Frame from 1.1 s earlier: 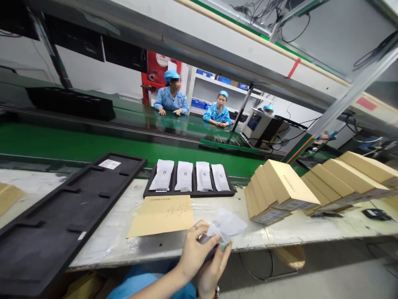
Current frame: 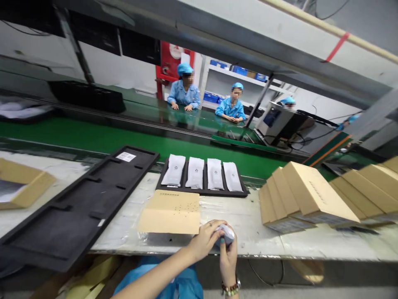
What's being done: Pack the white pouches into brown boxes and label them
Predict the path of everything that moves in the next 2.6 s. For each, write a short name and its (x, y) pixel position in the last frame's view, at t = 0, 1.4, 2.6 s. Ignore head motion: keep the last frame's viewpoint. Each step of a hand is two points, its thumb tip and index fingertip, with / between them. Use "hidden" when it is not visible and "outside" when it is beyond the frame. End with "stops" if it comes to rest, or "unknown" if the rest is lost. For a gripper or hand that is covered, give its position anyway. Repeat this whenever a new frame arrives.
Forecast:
white pouch: (226, 234) (170, 212) hidden
brown cardboard box: (170, 213) (178, 203) (166, 219)
left hand: (223, 231)/(229, 221) (168, 225)/(158, 198) (138, 230)/(151, 208)
right hand: (224, 238)/(226, 228) (172, 204)/(168, 202) (190, 238)/(192, 213)

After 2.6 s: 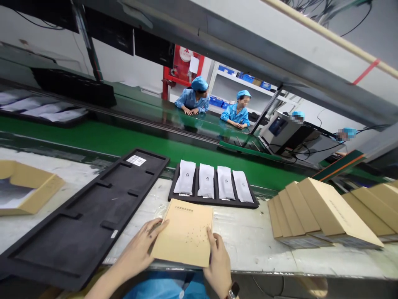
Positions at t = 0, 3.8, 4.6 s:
brown cardboard box: (185, 233) (196, 245) (196, 245)
white barcode label: hidden (178, 197) (174, 292)
left hand: (154, 243)/(169, 219) (177, 184)/(181, 189) outside/(172, 282)
right hand: (207, 253)/(209, 226) (205, 242)/(204, 224) outside

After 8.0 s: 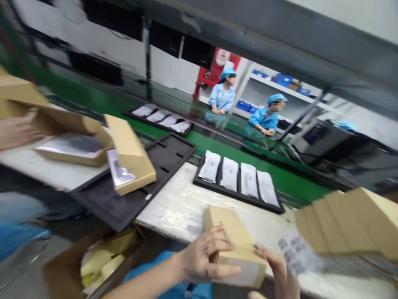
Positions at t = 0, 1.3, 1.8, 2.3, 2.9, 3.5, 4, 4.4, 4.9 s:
brown cardboard box: (234, 246) (232, 236) stops
white barcode label: (297, 252) (250, 245) stops
left hand: (225, 278)/(237, 267) (240, 259)/(233, 223) (238, 258)/(231, 223) (236, 258)/(231, 222) (237, 257)/(231, 223) (233, 253)/(237, 242) (230, 253)/(240, 255) (229, 254)/(237, 252) (229, 252)/(237, 250)
right hand: (283, 289)/(282, 254) (258, 235)/(265, 250) (258, 234)/(263, 248) (257, 233)/(262, 247) (257, 233)/(262, 247) (257, 234)/(262, 249) (257, 233)/(261, 247) (258, 233)/(261, 246) (258, 231)/(264, 246)

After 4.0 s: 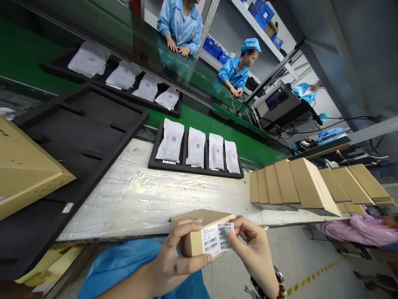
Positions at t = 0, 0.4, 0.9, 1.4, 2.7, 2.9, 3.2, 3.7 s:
left hand: (199, 253)/(209, 262) (197, 251)/(206, 258) (197, 250)/(206, 256) stops

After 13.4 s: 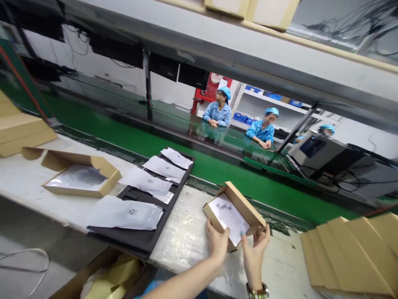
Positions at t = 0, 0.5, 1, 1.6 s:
white pouch: (126, 214) (126, 214) (126, 214) (137, 218)
right hand: (249, 234)/(266, 226) (254, 203)/(256, 202) (259, 216)/(270, 206) (218, 229)/(218, 216)

